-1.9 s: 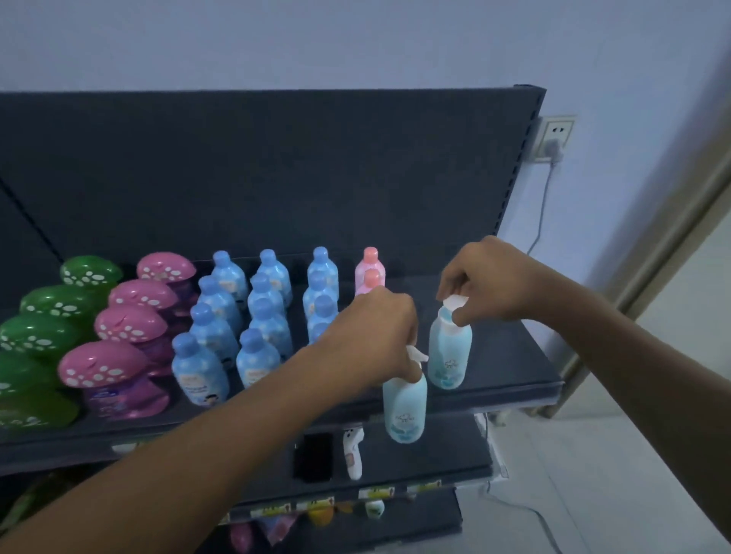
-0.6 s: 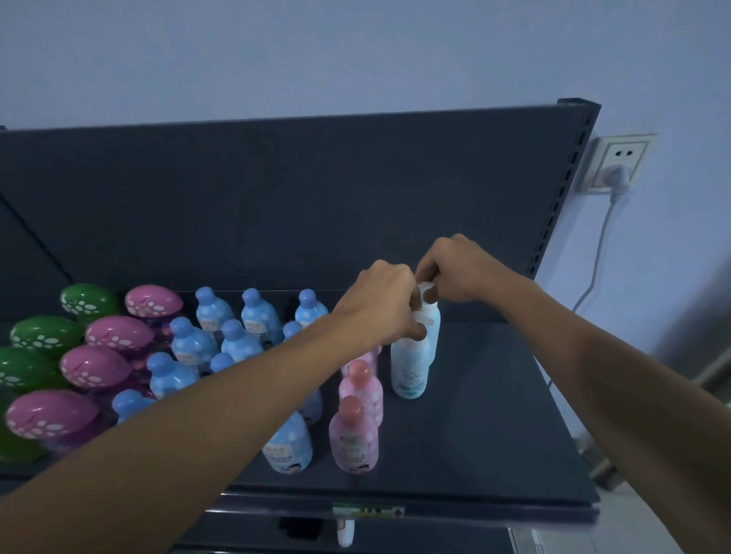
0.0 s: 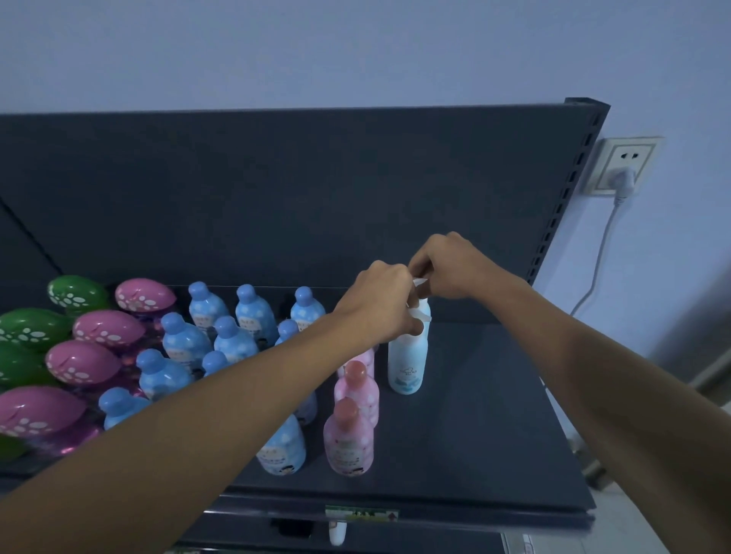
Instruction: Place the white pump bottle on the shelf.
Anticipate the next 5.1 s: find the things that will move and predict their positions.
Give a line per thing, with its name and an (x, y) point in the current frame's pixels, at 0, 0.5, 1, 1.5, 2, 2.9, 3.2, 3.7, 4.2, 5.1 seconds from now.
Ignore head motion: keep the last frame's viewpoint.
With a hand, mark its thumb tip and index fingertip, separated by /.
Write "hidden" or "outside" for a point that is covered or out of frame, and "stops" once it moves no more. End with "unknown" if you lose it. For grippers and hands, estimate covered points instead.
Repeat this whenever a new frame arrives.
left hand: (420, 323)/(413, 304) (424, 324)/(417, 306) (379, 300)/(371, 294) (165, 340)/(176, 323) outside outside outside outside outside outside
right hand: (418, 296)/(411, 291) (419, 298)/(411, 291) (394, 281)/(390, 262) (215, 327)/(219, 308) outside outside outside outside outside outside

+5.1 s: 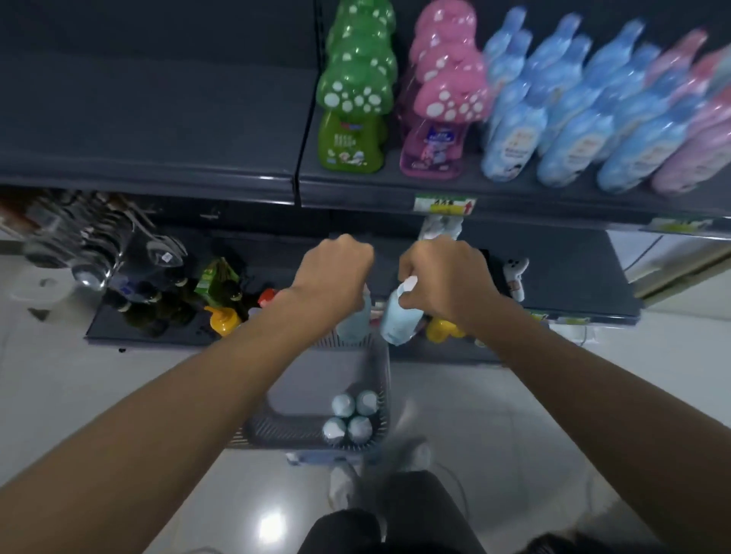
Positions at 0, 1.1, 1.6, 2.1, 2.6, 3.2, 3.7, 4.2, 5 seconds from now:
pale blue pump bottle: (354, 321) (583, 252) outside outside outside outside outside outside outside
pale blue pump bottle: (401, 315) (693, 263) outside outside outside outside outside outside outside
left hand: (349, 286)/(355, 269) (651, 202)/(634, 173) outside outside outside outside outside outside (520, 82)/(497, 91)
right hand: (409, 294)/(403, 276) outside outside outside outside outside outside outside (570, 106)/(570, 82)

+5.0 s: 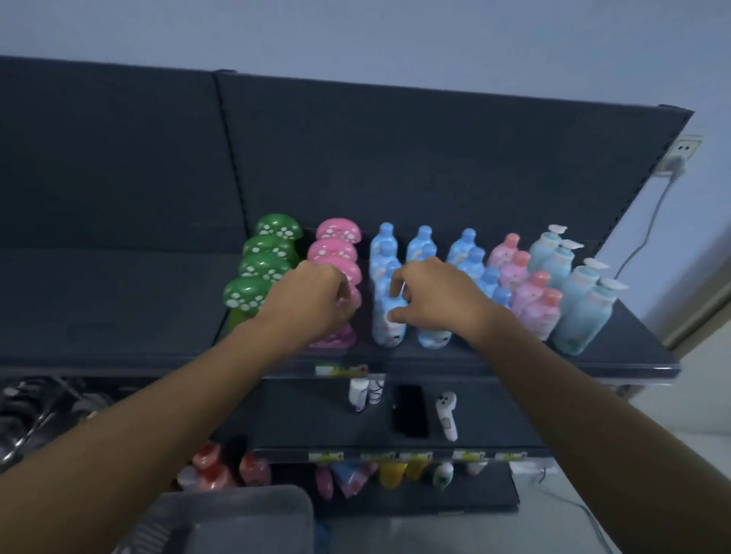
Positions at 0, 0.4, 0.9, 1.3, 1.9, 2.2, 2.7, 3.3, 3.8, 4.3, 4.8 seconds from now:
pale blue pump bottle: hidden outside outside outside hidden hidden hidden (244, 542) (278, 483) (361, 450) (478, 434)
pale blue pump bottle: hidden outside outside outside outside outside outside (288, 517) (350, 463) (437, 450) (552, 423)
left hand: (352, 304)/(342, 307) (252, 397)/(248, 393) (233, 533)/(235, 528) outside outside outside outside (243, 506)/(244, 488) (294, 446)/(289, 419) (383, 410)/(377, 384) (513, 398)/(502, 371)
right hand: (392, 316)/(394, 298) (287, 408)/(296, 382) (271, 517)/(274, 496) outside outside outside outside (292, 497)/(288, 478) (345, 440)/(347, 421) (440, 414)/(447, 402) (573, 376)/(578, 371)

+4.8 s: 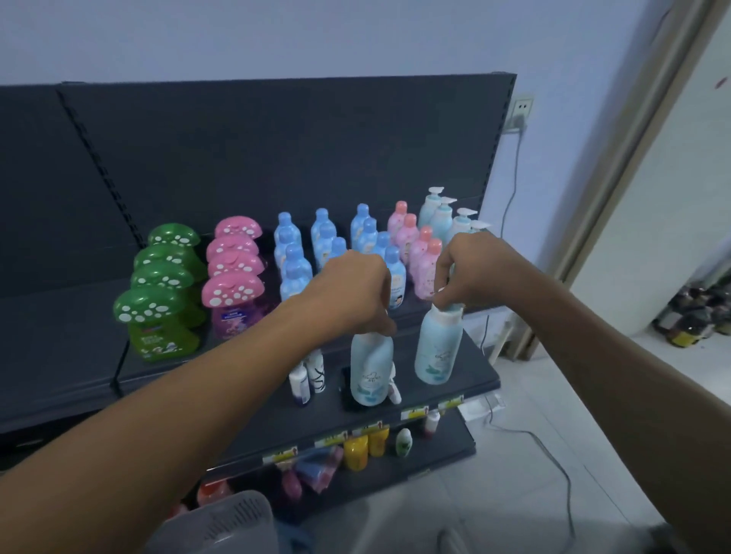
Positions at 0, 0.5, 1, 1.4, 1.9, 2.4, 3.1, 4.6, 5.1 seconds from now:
pale blue pump bottle: (371, 366) (495, 291) (538, 245) (532, 217) (506, 204) (492, 203) (490, 209) (463, 208) (463, 208)
pale blue pump bottle: (439, 344) (519, 272) (536, 232) (522, 213) (494, 196) (480, 194) (477, 192) (451, 198) (451, 198)
left hand: (393, 327)/(382, 307) (501, 263)/(489, 251) (543, 222)/(531, 211) (531, 198)/(521, 187) (501, 190)/(492, 180) (485, 191)/(481, 183) (483, 197)/(478, 190) (220, 290)/(223, 298) (187, 440)/(199, 437)
right hand: (438, 297)/(443, 292) (519, 239)/(520, 239) (529, 208)/(529, 205) (507, 193)/(511, 188) (482, 181)/(485, 180) (472, 182)/(473, 182) (474, 181)/(470, 183) (271, 286)/(273, 277) (228, 422)/(232, 411)

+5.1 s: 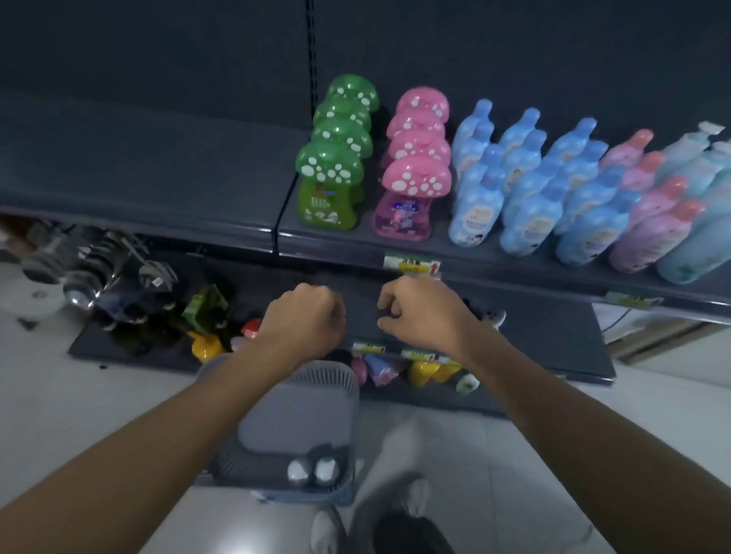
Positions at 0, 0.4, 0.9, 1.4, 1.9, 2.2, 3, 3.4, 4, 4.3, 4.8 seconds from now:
pale blue pump bottle: (299, 471) (299, 471) (303, 469) (303, 470) (304, 433) (308, 401) (422, 342) (506, 349) (668, 351) outside outside
pale blue pump bottle: (327, 469) (327, 469) (314, 468) (314, 465) (319, 418) (336, 395) (484, 328) (571, 325) (718, 319) outside outside
left hand: (336, 318)/(343, 319) (311, 428)/(313, 425) (294, 470)/(298, 467) (289, 472)/(298, 459) (284, 439)/(296, 416) (294, 393)/(304, 378) (428, 305)/(439, 290) (527, 304)/(532, 291) (693, 310)/(694, 297) outside outside
right hand: (379, 320)/(382, 310) (331, 421)/(329, 410) (325, 463)/(317, 456) (326, 467)/(318, 457) (328, 419)/(323, 403) (353, 387)/(344, 372) (500, 298)/(493, 274) (588, 287)/(584, 258) outside outside outside

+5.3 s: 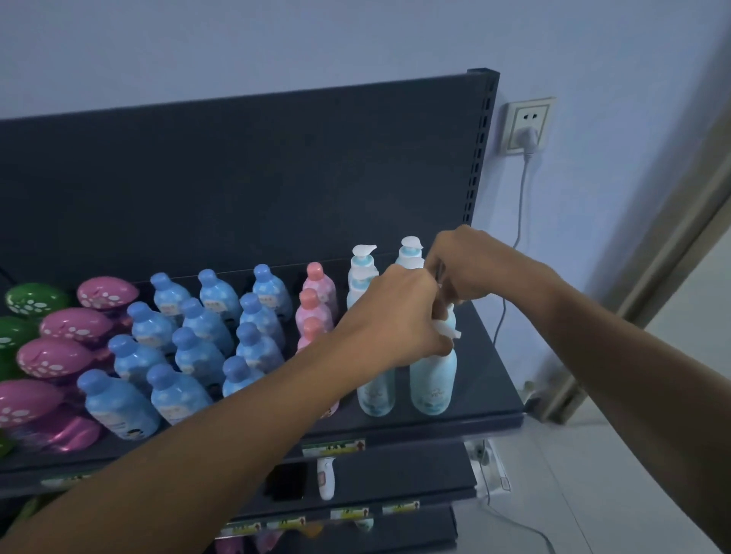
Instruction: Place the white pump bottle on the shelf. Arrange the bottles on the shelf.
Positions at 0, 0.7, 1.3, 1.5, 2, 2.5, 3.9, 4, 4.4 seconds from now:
pale blue pump bottle: (448, 319) (446, 316) (449, 309) (447, 309) (422, 321) (422, 321) hidden hidden hidden
left hand: (450, 336)/(434, 323) (454, 337)/(447, 317) (457, 336)/(449, 317) (459, 338)/(448, 316) (354, 294)/(349, 298) (102, 328)/(111, 331) outside outside outside
right hand: (444, 310)/(432, 299) (442, 300)/(424, 289) (439, 297)/(427, 283) (435, 298)/(427, 281) (383, 277)/(381, 264) (164, 326)/(173, 306) outside outside (21, 360)/(32, 332)

